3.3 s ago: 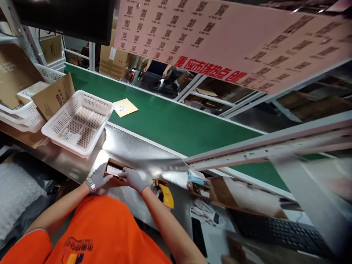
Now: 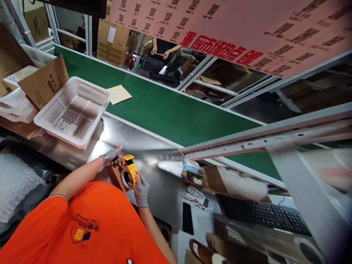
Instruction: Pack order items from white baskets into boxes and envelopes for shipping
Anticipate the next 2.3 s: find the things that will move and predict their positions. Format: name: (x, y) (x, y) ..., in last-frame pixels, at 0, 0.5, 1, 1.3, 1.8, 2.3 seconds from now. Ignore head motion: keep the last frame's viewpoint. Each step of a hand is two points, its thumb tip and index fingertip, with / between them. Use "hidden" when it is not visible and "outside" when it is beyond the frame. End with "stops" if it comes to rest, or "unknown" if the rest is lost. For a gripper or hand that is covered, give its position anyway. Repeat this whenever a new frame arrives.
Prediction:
yellow tape dispenser: hidden (132, 182) (132, 180) (133, 180) (145, 204) (145, 187)

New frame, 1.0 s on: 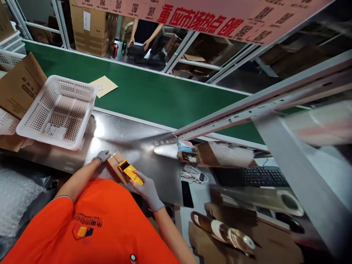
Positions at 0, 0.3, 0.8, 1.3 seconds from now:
yellow tape dispenser: (131, 173) (131, 173) (145, 193) (143, 176)
right hand: (131, 180)/(132, 172) (131, 181)/(131, 172) (148, 204)/(145, 192) (143, 181)/(144, 174)

